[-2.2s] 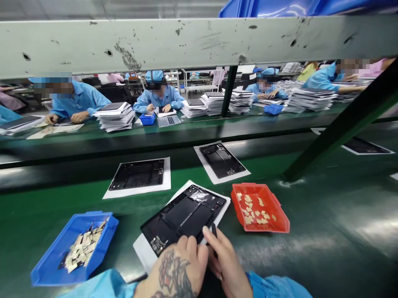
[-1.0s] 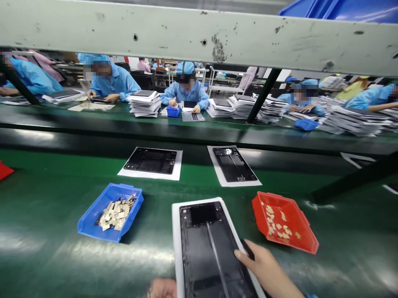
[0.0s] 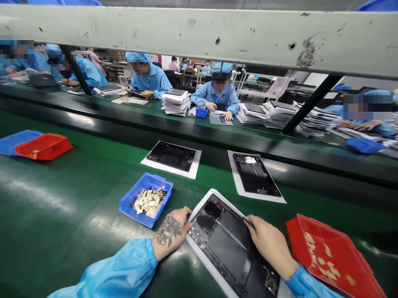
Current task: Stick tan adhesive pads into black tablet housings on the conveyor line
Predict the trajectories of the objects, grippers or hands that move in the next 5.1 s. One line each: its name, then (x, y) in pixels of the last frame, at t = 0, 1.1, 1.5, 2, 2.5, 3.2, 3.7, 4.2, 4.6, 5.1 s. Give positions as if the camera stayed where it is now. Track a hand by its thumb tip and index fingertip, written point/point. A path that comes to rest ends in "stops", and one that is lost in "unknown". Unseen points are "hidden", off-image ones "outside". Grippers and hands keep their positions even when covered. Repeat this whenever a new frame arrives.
black tablet housing on white sheet: (231, 250) (225, 268) (223, 265) (220, 263) (218, 272) stops
black tweezers: (249, 222) (242, 232) (242, 230) (243, 228) (247, 232) (258, 239) outside outside outside outside
tan adhesive pad with thin wire: hidden hidden hidden hidden hidden (165, 190) (324, 269) (362, 283) (358, 276) (361, 274)
left hand: (189, 225)/(192, 217) outside/(177, 280) (175, 293)/(179, 282) (176, 235)/(173, 240) (150, 191)/(152, 193) (168, 190)/(168, 187) (332, 266)/(318, 259) (382, 290)/(357, 283) (353, 264)/(341, 265) (344, 261)/(353, 271)
right hand: (250, 223)/(248, 227) (236, 228)/(237, 232) (237, 227)/(238, 233) (237, 225)/(237, 225) (243, 228)/(240, 227) (251, 236)/(244, 236) (332, 275)/(331, 288) (360, 283)/(358, 294) (373, 285)/outside (380, 284)/(373, 293)

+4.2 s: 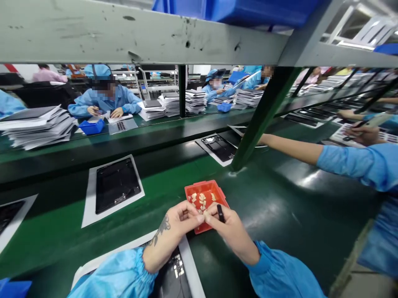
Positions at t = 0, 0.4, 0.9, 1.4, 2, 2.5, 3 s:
black tweezers: (221, 215) (227, 212) (228, 210) (225, 213) stops
tan adhesive pad with thin wire: (203, 214) (204, 209) (207, 204) (204, 207) (206, 209) (205, 212) (193, 210)
left hand: (204, 215)/(199, 218) (197, 204)/(195, 209) (199, 203)/(205, 206) (203, 205)/(205, 209) (204, 209)/(207, 214) (204, 210)/(204, 218) (189, 207)/(189, 206)
right hand: (204, 214)/(207, 221) (210, 208)/(215, 216) (212, 205)/(215, 212) (209, 209)/(210, 216) (208, 210)/(208, 219) (210, 212)/(212, 221) (214, 207)/(213, 213)

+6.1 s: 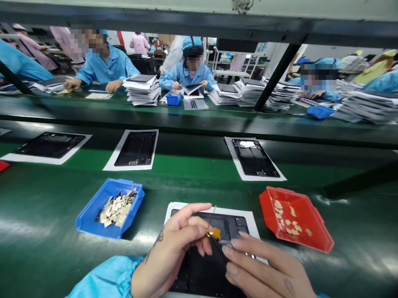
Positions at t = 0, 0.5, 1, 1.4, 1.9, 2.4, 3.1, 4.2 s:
black tweezers: hidden hidden (256, 212) (225, 208) (205, 202) (204, 206) stops
tan adhesive pad with thin wire: (215, 233) (217, 239) (211, 227) (209, 221) (189, 216) (185, 216) stops
left hand: (206, 226)/(211, 206) (207, 232)/(218, 211) (186, 211)/(192, 208) (179, 224)/(186, 209) (179, 233)/(186, 228) (179, 230)/(184, 223) (178, 229)/(182, 225) (179, 225)/(183, 214)

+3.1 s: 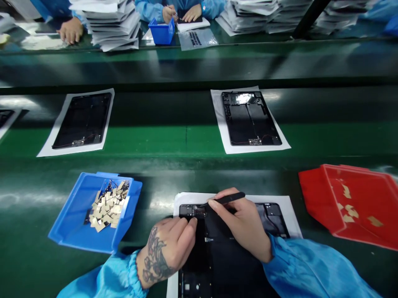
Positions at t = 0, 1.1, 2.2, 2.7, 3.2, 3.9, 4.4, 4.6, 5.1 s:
black tweezers: (224, 199) (223, 199) (224, 208) (235, 205) (233, 202) (232, 200) (231, 204) (239, 210) (228, 212)
left hand: (192, 229)/(197, 222) (193, 222)/(196, 207) (192, 224)/(195, 205) (192, 225)/(196, 206) (192, 225)/(196, 207) (192, 225)/(196, 206) (191, 225)/(202, 206) (190, 223)/(202, 206) (188, 219)/(203, 205)
right hand: (212, 200)/(214, 201) (211, 200)/(213, 200) (212, 207)/(212, 205) (220, 203)/(221, 203) (220, 200)/(221, 201) (220, 198)/(221, 199) (220, 202)/(221, 202) (222, 209)/(223, 208) (216, 213)/(214, 209)

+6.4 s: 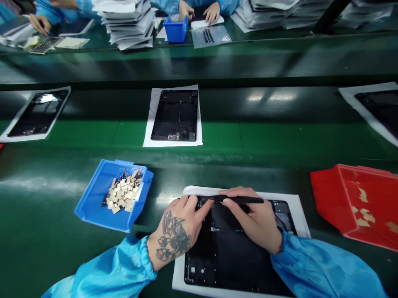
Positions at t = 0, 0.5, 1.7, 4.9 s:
black tweezers: (239, 199) (229, 210) (250, 189) (296, 219)
left hand: (195, 214)/(212, 198) (199, 216)/(206, 203) (207, 230)/(215, 214) unknown
right hand: (227, 199)/(226, 197) (218, 209)/(212, 206) (242, 193)/(243, 190) (289, 217)/(280, 218)

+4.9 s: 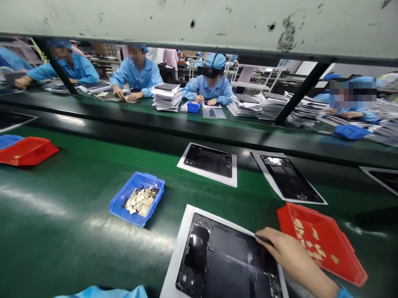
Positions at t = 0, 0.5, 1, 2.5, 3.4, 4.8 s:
black tweezers: (264, 240) (251, 242) (251, 242) (375, 283) (360, 282) (380, 287)
right hand: (259, 238)/(255, 241) (259, 244)/(246, 240) (257, 243)/(244, 239) (339, 262)/(333, 268) (336, 262)/(333, 267) (352, 265)/(346, 270)

